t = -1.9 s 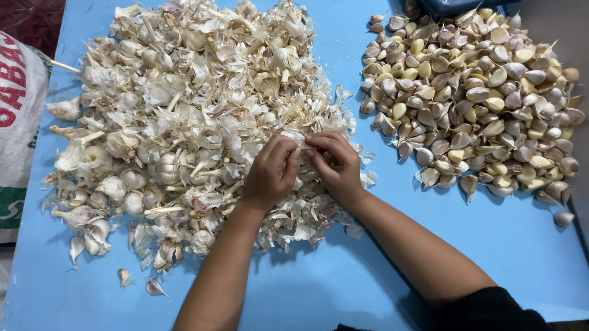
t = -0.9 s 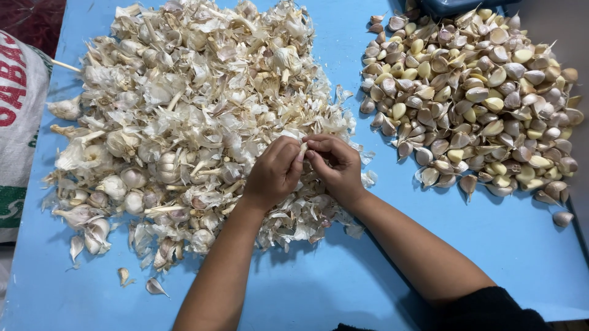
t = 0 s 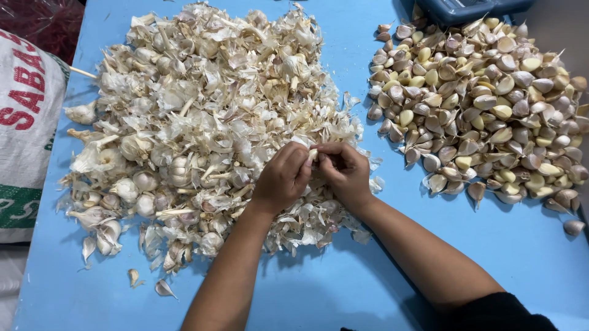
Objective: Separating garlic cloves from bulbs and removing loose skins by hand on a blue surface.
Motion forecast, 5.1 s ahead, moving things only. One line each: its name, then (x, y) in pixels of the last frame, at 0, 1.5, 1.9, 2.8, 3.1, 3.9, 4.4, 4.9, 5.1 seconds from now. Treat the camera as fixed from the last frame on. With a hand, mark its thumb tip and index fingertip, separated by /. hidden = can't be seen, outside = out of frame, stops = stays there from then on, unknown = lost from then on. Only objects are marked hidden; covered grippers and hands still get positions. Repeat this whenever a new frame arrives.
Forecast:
left hand: (308, 159)/(306, 164) (308, 158)/(304, 164) (316, 160)/(306, 157) stops
right hand: (321, 155)/(319, 149) (321, 151)/(318, 137) (321, 154)/(316, 139) (315, 158)/(312, 141) (317, 157)/(314, 141) (318, 157)/(315, 140) (322, 154)/(318, 146) (320, 153)/(318, 149) (321, 155)/(321, 151)

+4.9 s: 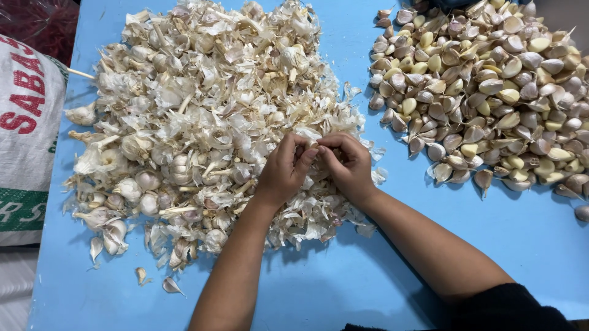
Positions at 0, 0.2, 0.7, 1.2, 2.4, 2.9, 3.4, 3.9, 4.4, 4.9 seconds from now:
left hand: (315, 151)/(308, 147) (316, 150)/(307, 147) (313, 148)/(309, 145) (312, 145)/(312, 135) (313, 147)/(311, 142) (310, 145)/(310, 138) (313, 151)/(311, 139) (315, 153)/(314, 140) (317, 159)/(306, 129) (315, 151)/(311, 138)

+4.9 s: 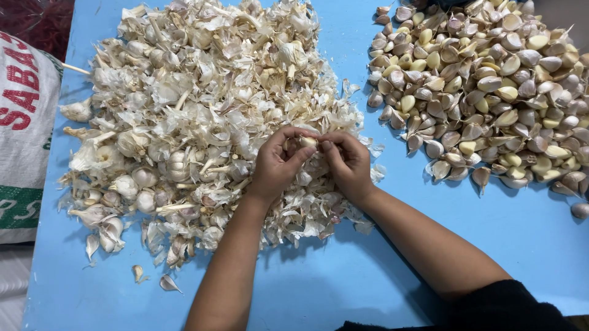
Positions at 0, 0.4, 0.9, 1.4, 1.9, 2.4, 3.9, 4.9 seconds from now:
left hand: (314, 148)/(309, 135) (318, 157)/(311, 142) (320, 158)/(311, 145) (320, 161)/(313, 145) (322, 159)/(318, 144) (308, 150)/(313, 136) (307, 147)/(309, 152) (299, 146)/(304, 155)
right hand: (327, 139)/(319, 136) (329, 144)/(317, 143) (317, 150)/(313, 145) (320, 145)/(317, 147) (329, 138)/(328, 138) (326, 138)/(322, 133) (315, 145)/(315, 142) (332, 136)/(330, 134)

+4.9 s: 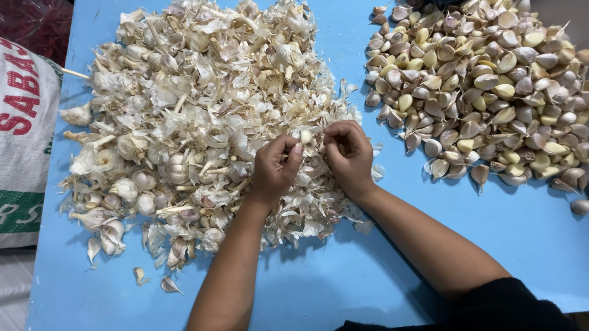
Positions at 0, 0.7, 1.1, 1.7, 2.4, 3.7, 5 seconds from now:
left hand: (297, 147)/(302, 155) (307, 152)/(307, 154) (308, 153)/(308, 155) (304, 151)/(306, 155) (307, 153)/(307, 156) (308, 153)/(309, 154) (292, 142)/(293, 141)
right hand: (330, 135)/(328, 134) (313, 146)/(312, 137) (313, 145)/(312, 137) (315, 144)/(311, 137) (317, 144)/(318, 146) (320, 138)/(314, 129) (317, 148)/(313, 137)

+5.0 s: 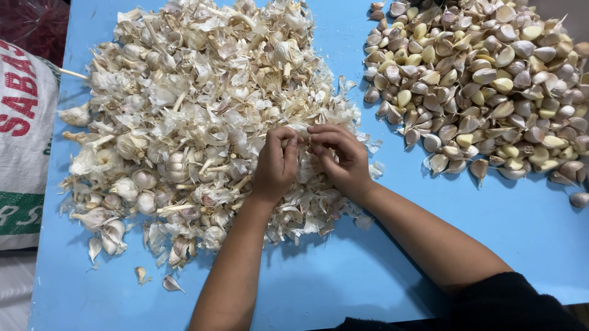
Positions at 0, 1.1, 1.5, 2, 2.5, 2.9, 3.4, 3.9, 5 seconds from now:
small garlic bulb piece: (302, 140) (301, 132) (290, 125) (305, 136) (310, 139) stops
separated garlic clove: (313, 140) (480, 44) (519, 30) hidden hidden hidden hidden hidden hidden
left hand: (292, 138)/(293, 137) (302, 140)/(298, 132) (290, 135)/(288, 123) (305, 141)/(304, 131) (313, 147)/(309, 135) (309, 144)/(310, 133) (307, 143)/(310, 127) (314, 146)/(309, 133) (313, 147)/(312, 137)
right hand: (317, 144)/(313, 133) (477, 44)/(484, 47) (515, 36)/(518, 27) (312, 146)/(305, 137) (318, 140)/(313, 138) (317, 140)/(316, 141) (323, 135)/(320, 136) (318, 139)/(313, 133) (320, 139)/(313, 137)

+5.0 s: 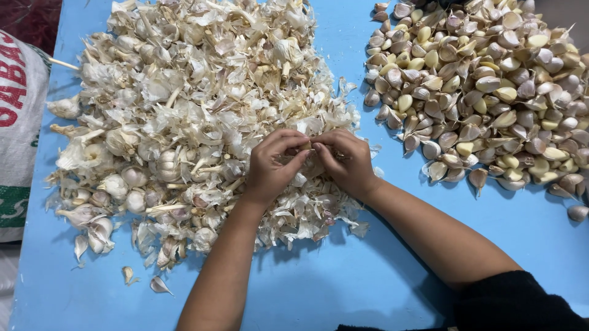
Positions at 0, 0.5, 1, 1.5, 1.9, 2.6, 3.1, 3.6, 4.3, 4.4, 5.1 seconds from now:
right hand: (317, 142)/(310, 140) (315, 143)/(305, 137) (315, 143)/(314, 142) (322, 139)/(317, 140) (313, 144)/(310, 140) (324, 138)/(316, 140) (318, 139)/(313, 139) (319, 139)/(316, 140) (323, 139)/(317, 141) (331, 133)/(324, 134) (312, 146)/(313, 141)

